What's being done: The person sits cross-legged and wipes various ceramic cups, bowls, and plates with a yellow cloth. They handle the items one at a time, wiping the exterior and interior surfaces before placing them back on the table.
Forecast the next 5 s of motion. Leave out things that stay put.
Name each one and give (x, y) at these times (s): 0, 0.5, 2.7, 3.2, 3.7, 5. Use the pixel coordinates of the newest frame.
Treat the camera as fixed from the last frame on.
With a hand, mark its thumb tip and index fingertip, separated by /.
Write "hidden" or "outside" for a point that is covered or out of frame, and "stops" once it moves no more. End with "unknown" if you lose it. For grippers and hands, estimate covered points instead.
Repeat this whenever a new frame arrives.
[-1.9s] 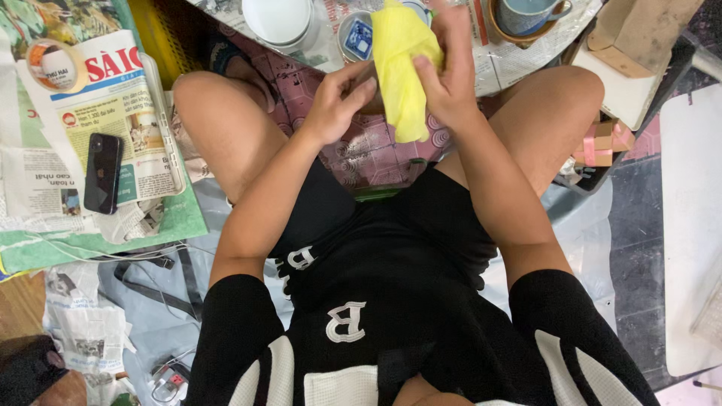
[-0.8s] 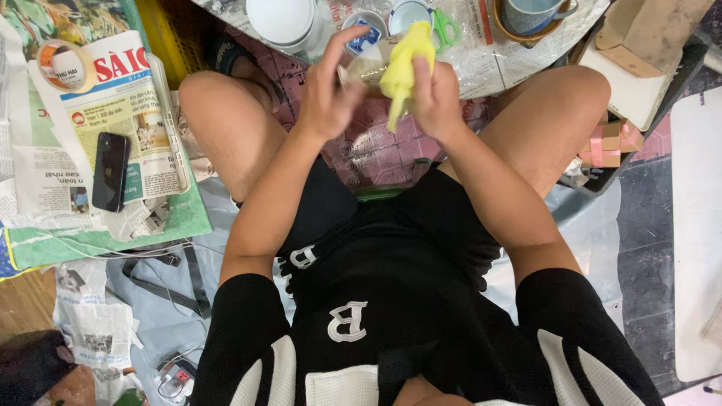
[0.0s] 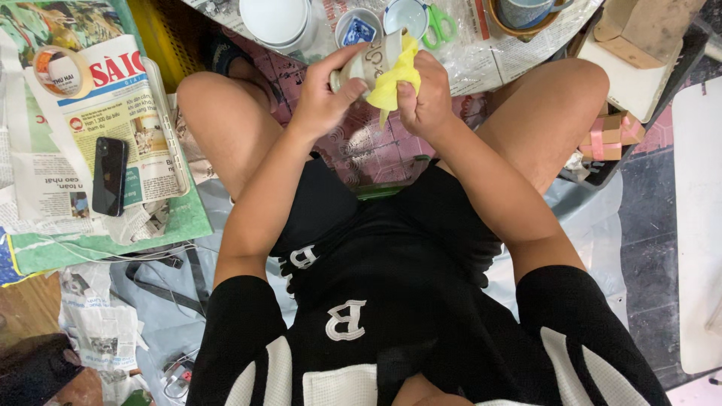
yellow cloth: (395, 79) (405, 73) (492, 58) (499, 50) (552, 2) (348, 82)
grey cup with brown band and lettering: (368, 65) (375, 64) hidden outside hidden hidden
white cup with blue pattern: hidden hidden hidden hidden outside (353, 120)
left hand: (366, 87)/(370, 44) (389, 113)/(372, 38) unknown
right hand: (400, 80)/(392, 83) (414, 65)/(395, 75) (509, 26)/(499, 39) (519, 22)/(504, 39) (514, 27)/(513, 6) (380, 96)/(359, 90)

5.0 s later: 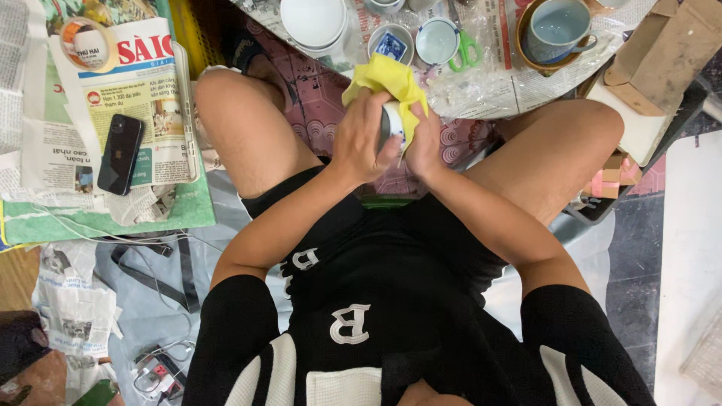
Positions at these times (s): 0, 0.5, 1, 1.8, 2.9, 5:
yellow cloth: (386, 86) (361, 115) (372, 106) (398, 97) (420, 71) (456, 65)
white cup with blue pattern: (389, 122) (381, 128) (374, 133) (380, 110) (402, 106) hidden
left hand: (399, 133)/(390, 92) (373, 118)/(391, 111) (377, 122)/(385, 115) (403, 145)/(385, 78) (419, 145)/(400, 70) unknown
right hand: (416, 103)/(394, 95) (371, 150)/(352, 129) (388, 127)/(374, 106) (384, 134)/(388, 69) (431, 62)/(403, 68) (465, 78)/(462, 55)

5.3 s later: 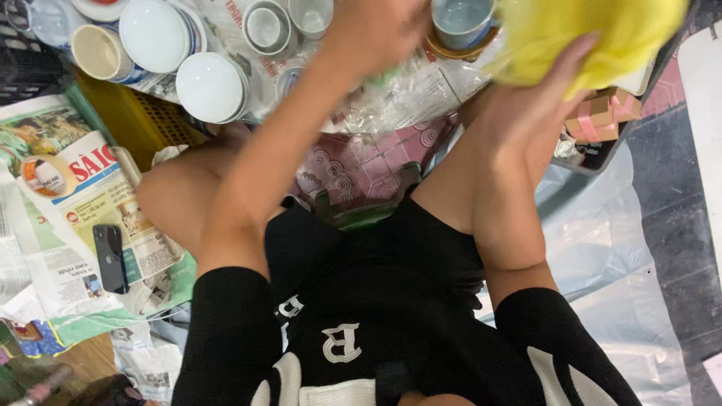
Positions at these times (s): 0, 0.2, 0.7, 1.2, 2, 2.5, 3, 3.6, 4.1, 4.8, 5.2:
yellow cloth: (587, 39) (581, 36) (508, 50) (352, 99) (289, 160) (349, 159) (332, 186) (344, 190) (337, 174) (325, 146) (261, 159)
light blue mug with handle: (463, 19) (466, 19) (432, 59) (306, 155) (289, 169) (327, 167) (305, 177) (326, 166) (310, 167) (279, 165) (271, 163)
right hand: (575, 46)/(582, 15) (603, 37)/(608, 2) (513, 38)/(503, 11) (357, 122)/(343, 104) (323, 188)/(300, 175) (337, 185)/(328, 157) (334, 219)/(302, 165) (338, 226)/(322, 179) (330, 181)/(305, 154) (327, 137)/(311, 118) (309, 201)/(286, 176)

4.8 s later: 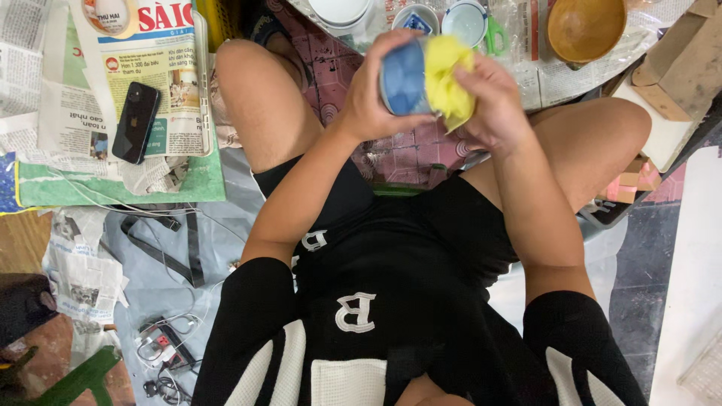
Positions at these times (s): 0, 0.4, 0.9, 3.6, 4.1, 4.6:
yellow cloth: (449, 79) (410, 56) (397, 82) (441, 88) (543, 43) (695, 69)
light blue mug with handle: (406, 77) (374, 83) hidden hidden outside outside
left hand: (433, 122)/(407, 40) (378, 66)/(402, 43) (393, 89)/(420, 77) unknown
right hand: (462, 68)/(447, 48) (432, 116)/(422, 83) (391, 124)/(393, 65) (497, 46)/(448, 46) (621, 44)/(582, 23) outside

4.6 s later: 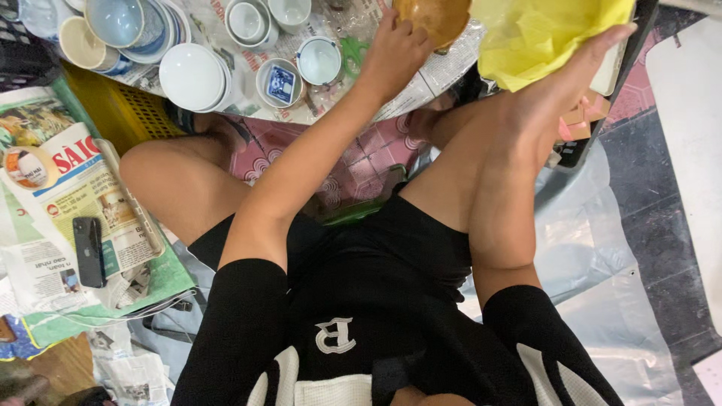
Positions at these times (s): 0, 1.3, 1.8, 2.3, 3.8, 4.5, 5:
yellow cloth: (547, 36) (251, 138) (242, 165) (338, 83) (211, 166) (271, 136) (364, 94)
shallow amber-brown bowl: (432, 16) (270, 138) (240, 127) (203, 135) (191, 155) (273, 162) (326, 136)
left hand: (420, 51)/(421, 50) (216, 146)/(247, 117) (187, 152)/(209, 118) (153, 156)/(197, 118) (228, 141)/(244, 120) (242, 138)/(228, 129) (296, 116)/(294, 111)
right hand: (624, 43)/outside (273, 177)/(269, 154) (273, 188)/(251, 175) (349, 86)/(353, 50) (263, 196)/(221, 188) (301, 133)/(278, 120) (408, 81)/(399, 58)

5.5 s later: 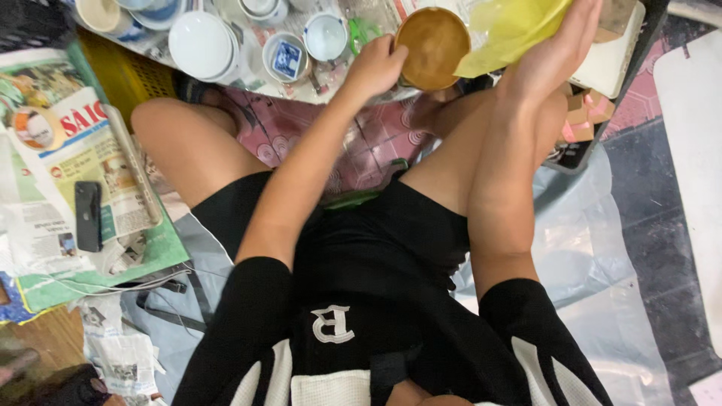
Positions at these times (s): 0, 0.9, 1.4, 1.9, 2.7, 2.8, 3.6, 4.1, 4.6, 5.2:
yellow cloth: (510, 32) (494, 38) (497, 38) (483, 53) (267, 94) (256, 108) (262, 111) (269, 106) (278, 90) (304, 90)
shallow amber-brown bowl: (432, 48) (431, 23) stops
small white plate: hidden hidden hidden (440, 4) (273, 125) (253, 137) (265, 115) (271, 103) (252, 86) (293, 106)
right hand: (586, 0)/outside (555, 14)/outside (551, 14)/outside (525, 13)/(510, 13) (293, 131)/(276, 99) (274, 166)/(255, 129) (280, 154)/(250, 129) (290, 132)/(273, 135) (322, 117)/(281, 85) (318, 84)/(317, 78)

